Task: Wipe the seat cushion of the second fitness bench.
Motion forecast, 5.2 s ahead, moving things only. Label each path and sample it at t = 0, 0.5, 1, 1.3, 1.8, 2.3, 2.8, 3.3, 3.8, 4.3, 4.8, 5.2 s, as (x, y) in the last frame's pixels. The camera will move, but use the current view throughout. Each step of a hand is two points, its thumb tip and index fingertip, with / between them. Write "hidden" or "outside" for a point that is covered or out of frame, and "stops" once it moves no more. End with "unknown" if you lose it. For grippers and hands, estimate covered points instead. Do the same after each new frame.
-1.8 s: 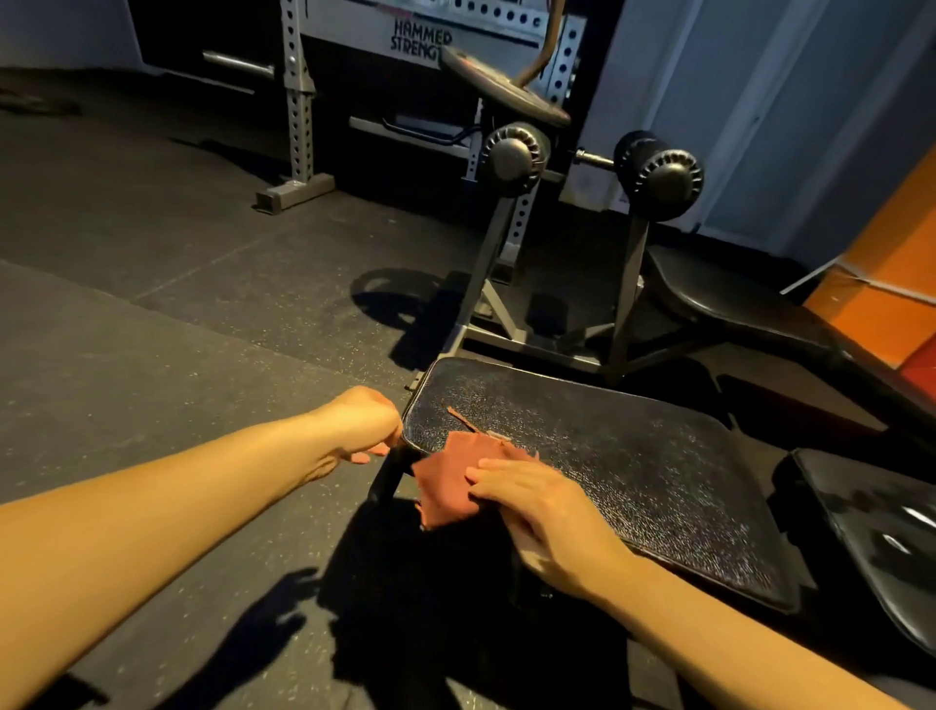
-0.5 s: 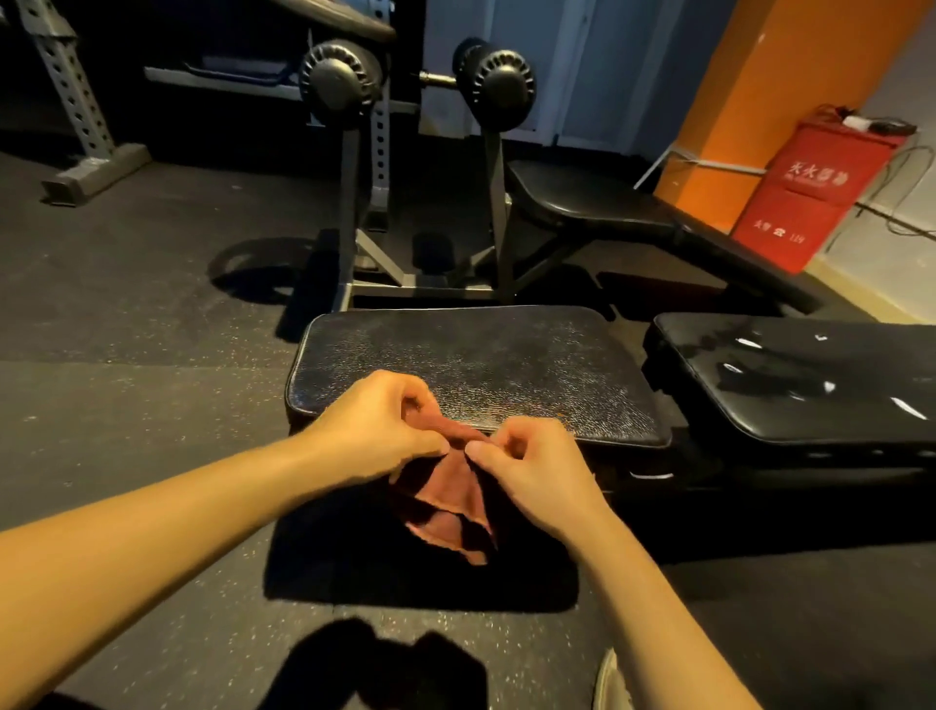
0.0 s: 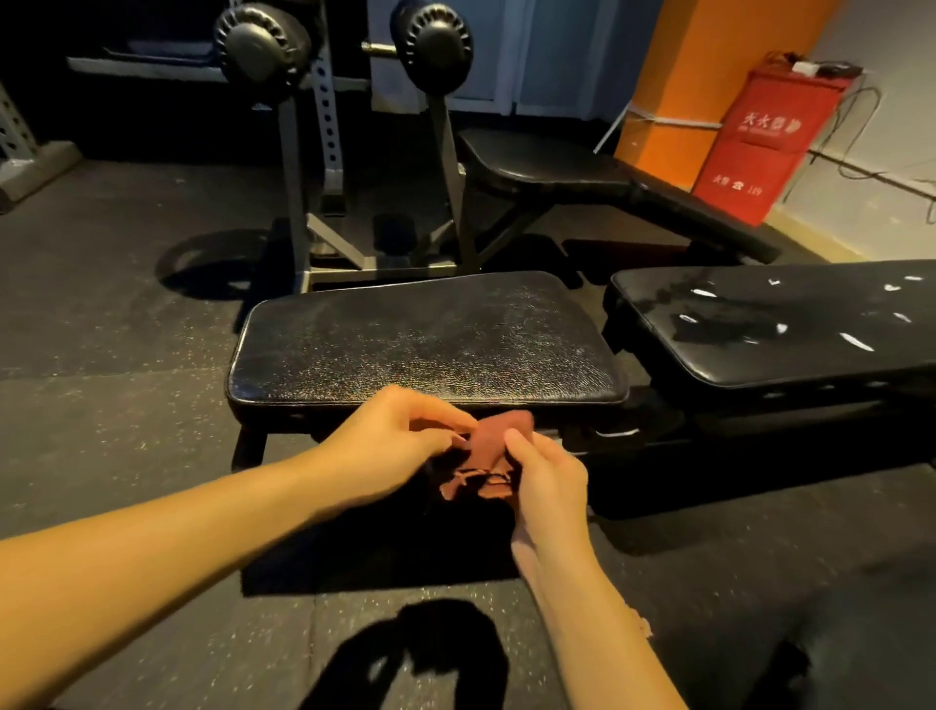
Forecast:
reddish-brown cleaning cloth: (487, 455) (475, 450) (506, 450) (489, 448) (488, 450) (498, 446) (507, 457) (515, 463) (498, 455) (479, 466) (493, 458) (551, 420)
left hand: (444, 435)/(480, 421) (434, 399)/(434, 367) stops
right hand: (507, 437)/(491, 442) (498, 433)/(491, 437) (535, 425)/(525, 426) (522, 425)/(509, 445) (526, 423)/(507, 438) (537, 415)/(518, 432) (542, 430)/(526, 447) (551, 436)/(531, 455) (524, 416)/(520, 435) (501, 417)/(498, 439) (528, 433)/(519, 442) (570, 410)/(586, 412)

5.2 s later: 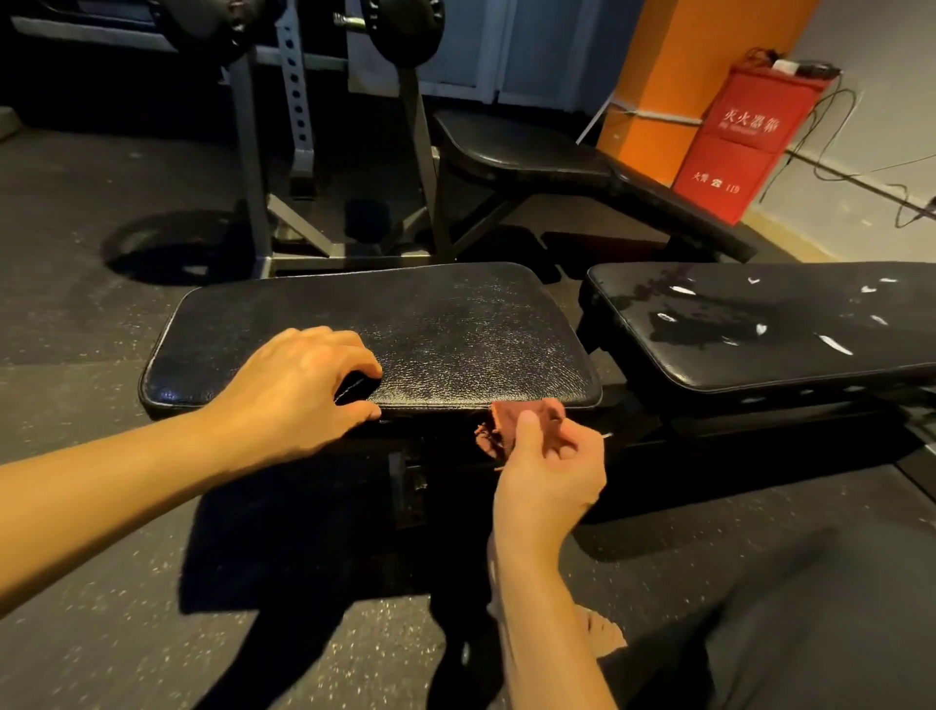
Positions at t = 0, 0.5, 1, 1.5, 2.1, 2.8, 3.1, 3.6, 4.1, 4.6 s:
reddish-brown cleaning cloth: (516, 427) (532, 437) (386, 469) (353, 471) (349, 474) (381, 465) (380, 462) (361, 471) (352, 482) (371, 483)
left hand: (385, 402)/(386, 362) (386, 405)/(386, 364) (356, 396)/(367, 358) (322, 397)/(326, 360) stops
right hand: (537, 417)/(554, 419) (561, 428)/(570, 438) (409, 446)/(408, 442) (391, 427)/(371, 444) (377, 430)/(349, 454) (413, 433)/(387, 464) (409, 425)/(388, 443) (389, 431)/(365, 450) (362, 432)/(352, 452) (374, 435)/(364, 447)

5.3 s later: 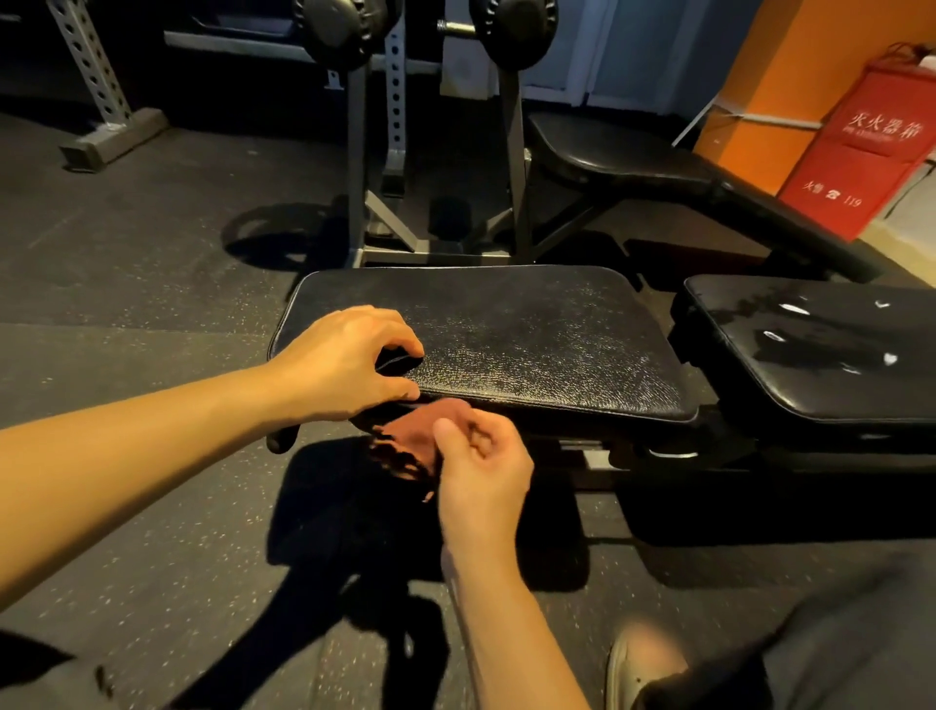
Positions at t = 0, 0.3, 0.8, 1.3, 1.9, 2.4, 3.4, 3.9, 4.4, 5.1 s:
reddish-brown cleaning cloth: (418, 438) (434, 419) (390, 411) (429, 317) (392, 448) (417, 430) (309, 415) (306, 407) (384, 418) (346, 405)
left hand: (424, 383)/(427, 346) (414, 379)/(425, 342) (381, 360)/(400, 338) (451, 284)/(443, 304) (359, 414)/(371, 425) (388, 411)/(384, 406) (299, 410)/(300, 397) (304, 401)/(305, 390) (390, 420)/(387, 401) (341, 393)/(342, 386)
right hand: (450, 426)/(463, 412) (466, 399)/(464, 383) (416, 386)/(411, 380) (461, 282)/(438, 288) (432, 377)/(414, 342) (454, 385)/(427, 357) (447, 381)/(423, 356) stops

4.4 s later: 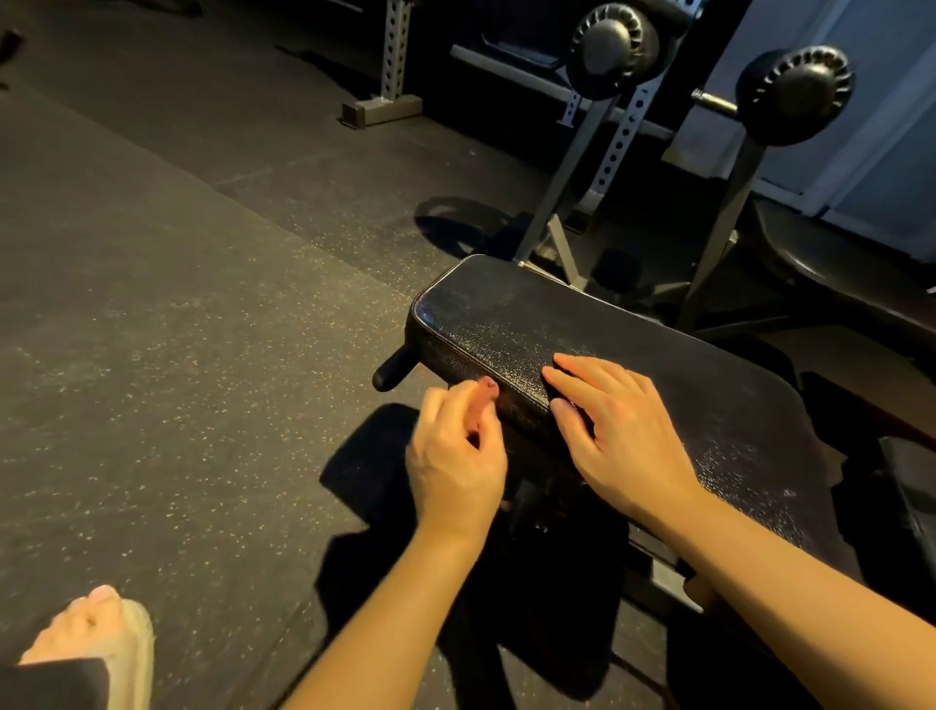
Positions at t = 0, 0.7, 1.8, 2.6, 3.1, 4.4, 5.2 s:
reddish-brown cleaning cloth: (481, 403) (455, 373) (439, 379) (440, 411) (464, 405) (419, 355) (531, 457)
left hand: (485, 407)/(492, 389) (457, 360)/(460, 354) (440, 351)/(444, 359) (444, 388)/(451, 392) (486, 395)/(476, 391) (422, 344)/(411, 328) (551, 455)/(551, 436)
right hand: (556, 398)/(543, 367) (556, 399)/(544, 367) (555, 399)/(542, 367) (557, 400)/(544, 367) (556, 398)/(545, 366) (560, 397)/(546, 364) (580, 396)/(547, 364)

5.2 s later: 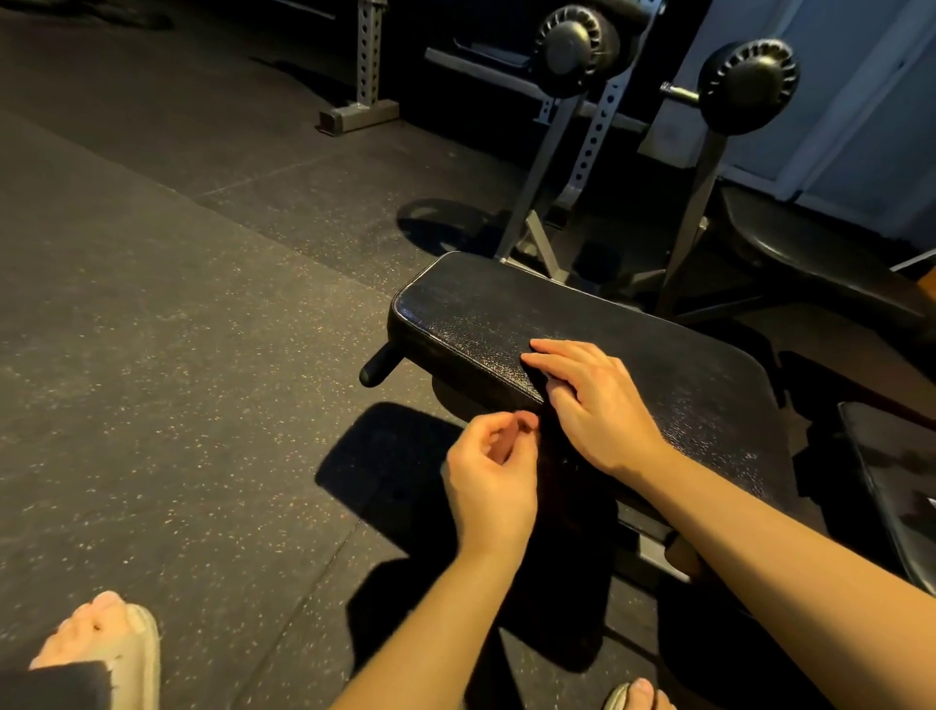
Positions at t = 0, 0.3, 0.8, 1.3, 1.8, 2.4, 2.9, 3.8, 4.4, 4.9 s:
reddish-brown cleaning cloth: (510, 436) (489, 417) (514, 422) (438, 371) (413, 368) (425, 424) (434, 385) (448, 382) (475, 405) (561, 491)
left hand: (529, 433)/(528, 416) (504, 399)/(491, 392) (532, 409)/(523, 398) (432, 355)/(414, 353) (401, 337)/(392, 333) (416, 386)/(413, 377) (423, 349)/(413, 344) (435, 352)/(423, 339) (470, 400)/(464, 377) (565, 468)/(569, 447)

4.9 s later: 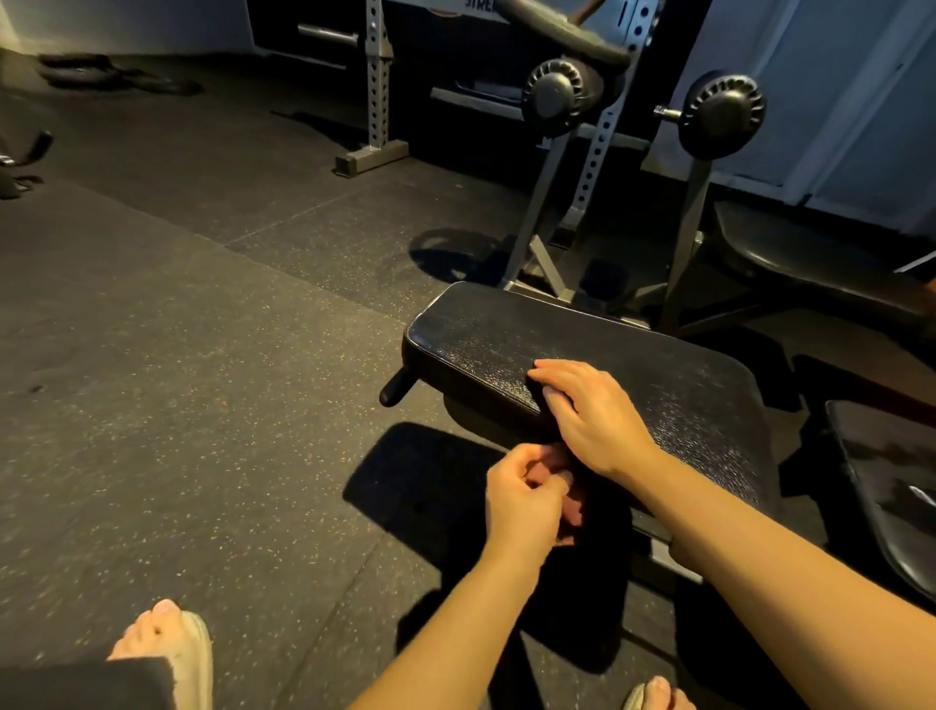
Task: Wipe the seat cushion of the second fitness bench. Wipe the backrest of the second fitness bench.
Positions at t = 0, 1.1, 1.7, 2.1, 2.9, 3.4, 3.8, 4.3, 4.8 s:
reddish-brown cleaning cloth: (560, 490) (914, 442) outside outside outside outside outside outside outside
left hand: (562, 471)/(564, 451) (860, 368)/(902, 387) outside outside outside outside outside outside outside
right hand: (548, 387)/(528, 371) outside outside outside outside outside outside outside outside

